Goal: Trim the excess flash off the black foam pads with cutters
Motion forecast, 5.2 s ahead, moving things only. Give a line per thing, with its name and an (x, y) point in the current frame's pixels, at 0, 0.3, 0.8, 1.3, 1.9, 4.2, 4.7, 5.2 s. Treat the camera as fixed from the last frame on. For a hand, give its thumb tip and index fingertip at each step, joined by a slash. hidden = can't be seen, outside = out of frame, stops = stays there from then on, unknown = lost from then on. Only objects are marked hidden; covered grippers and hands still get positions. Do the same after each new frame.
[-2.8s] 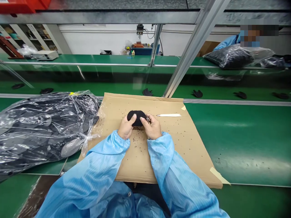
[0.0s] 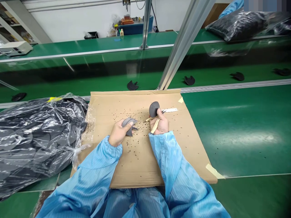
metal cutters with cream handles: (156, 121) (156, 121) (156, 121) (155, 122) (137, 126) hidden hidden (159, 141)
notched black foam pad: (130, 126) (130, 126) (130, 126) (129, 126) (123, 124) hidden hidden hidden
round black foam pad: (154, 110) (154, 109) (154, 109) (151, 110) (131, 125) hidden hidden (136, 131)
left hand: (134, 122)/(132, 121) (134, 122)/(132, 122) (134, 122)/(133, 121) (133, 121)/(131, 121) (124, 118)/(124, 119) unknown
right hand: (157, 107)/(159, 110) (157, 107)/(159, 110) (157, 107)/(158, 110) (155, 108)/(156, 110) (131, 126)/(131, 123) unknown

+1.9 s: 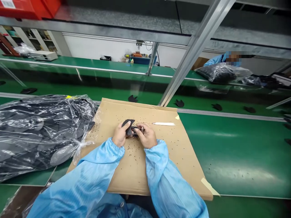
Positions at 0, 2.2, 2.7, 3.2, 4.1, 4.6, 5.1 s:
metal cutters with cream handles: (141, 130) hidden hidden (160, 144) (127, 98) (134, 98) (153, 128)
round black foam pad: (135, 130) hidden hidden (139, 136) (137, 132) stops
notched black foam pad: (133, 99) (133, 99) (133, 99) (133, 99) (121, 97) (124, 97) (125, 122)

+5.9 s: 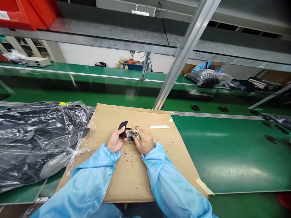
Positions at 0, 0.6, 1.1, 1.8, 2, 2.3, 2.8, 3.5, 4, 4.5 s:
metal cutters with cream handles: (137, 134) (137, 134) (137, 134) (130, 137) (130, 138) (130, 138) (136, 132) (148, 131) (144, 132) (143, 133)
round black foam pad: (131, 136) (131, 136) (131, 136) (131, 136) (131, 136) (131, 136) (131, 136) (137, 129) (135, 132) (135, 134)
notched black foam pad: (123, 128) (123, 129) (124, 127) (124, 133) (124, 134) (124, 135) (120, 129) (121, 129) (126, 133) (126, 134)
left hand: (126, 127)/(124, 128) (126, 128)/(124, 128) (124, 124)/(121, 123) (125, 127)/(126, 127) (126, 127)/(126, 127) (126, 127)/(127, 128) (120, 124)/(120, 125) (126, 127)/(123, 124) (132, 133)/(132, 128) (134, 136)/(132, 133)
right hand: (134, 134)/(134, 127) (137, 136)/(134, 129) (136, 135)/(135, 128) (131, 140)/(128, 132) (131, 141)/(128, 133) (132, 142)/(129, 135) (136, 133)/(134, 130) (140, 130)/(141, 130) (137, 132)/(138, 131) (134, 136)/(136, 132)

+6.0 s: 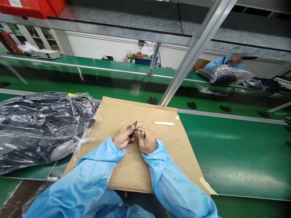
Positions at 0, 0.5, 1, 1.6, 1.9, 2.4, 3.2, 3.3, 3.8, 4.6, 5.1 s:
metal cutters with cream handles: (143, 134) (154, 125) (150, 125) (147, 125) (149, 125) (151, 125) (150, 128) (149, 129) (137, 129) (138, 129) (134, 133)
round black foam pad: (134, 130) (128, 124) (118, 92) (113, 92) stops
notched black foam pad: (133, 128) (123, 122) (114, 91) (111, 92) stops
notched black foam pad: (153, 101) (153, 101) (153, 101) (153, 101) (153, 101) (157, 97) (121, 123) (121, 124) (122, 124) (122, 122) (125, 124)
left hand: (135, 126)/(135, 126) (131, 121)/(127, 116) (121, 89)/(119, 86) (122, 89)/(119, 83) (143, 98)/(140, 94) (150, 97)/(147, 90) (125, 122)/(123, 116) (126, 123)/(125, 117) (126, 123)/(126, 119) (126, 122)/(123, 117) (124, 119)/(124, 119)
right hand: (138, 131)/(136, 130) (149, 122)/(147, 123) (145, 122)/(144, 125) (143, 122)/(142, 125) (146, 121)/(144, 124) (147, 122)/(148, 121) (144, 126)/(146, 120) (140, 128)/(145, 119) (134, 132)/(136, 124) (137, 131)/(135, 125) (133, 134)/(131, 126)

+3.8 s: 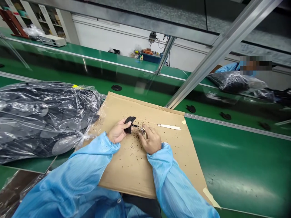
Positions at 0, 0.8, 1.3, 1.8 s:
metal cutters with cream handles: (143, 131) (144, 130) (139, 134) (134, 134)
right hand: (140, 133)/(142, 125) (143, 133)/(141, 126) (138, 135)/(137, 127) (134, 137)/(132, 128)

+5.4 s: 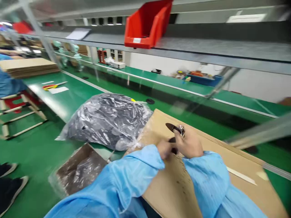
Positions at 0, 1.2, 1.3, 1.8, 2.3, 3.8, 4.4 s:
metal cutters with cream handles: (181, 131) (201, 164) (200, 163) (199, 161) (203, 164) (203, 163) (202, 151)
round black foam pad: (173, 128) (187, 154) (186, 154) (185, 155) (186, 156) (183, 151) (186, 146)
left hand: (177, 139)/(180, 141) (190, 155)/(187, 148) (190, 156)/(187, 149) (191, 157)/(187, 150) (192, 159)/(188, 153) (190, 153)/(185, 145) (186, 145)/(182, 145)
right hand: (175, 131)/(175, 131) (193, 157)/(191, 155) (192, 158)/(189, 155) (190, 158)/(189, 153) (190, 159)/(191, 158) (195, 158)/(194, 154) (193, 146)/(192, 145)

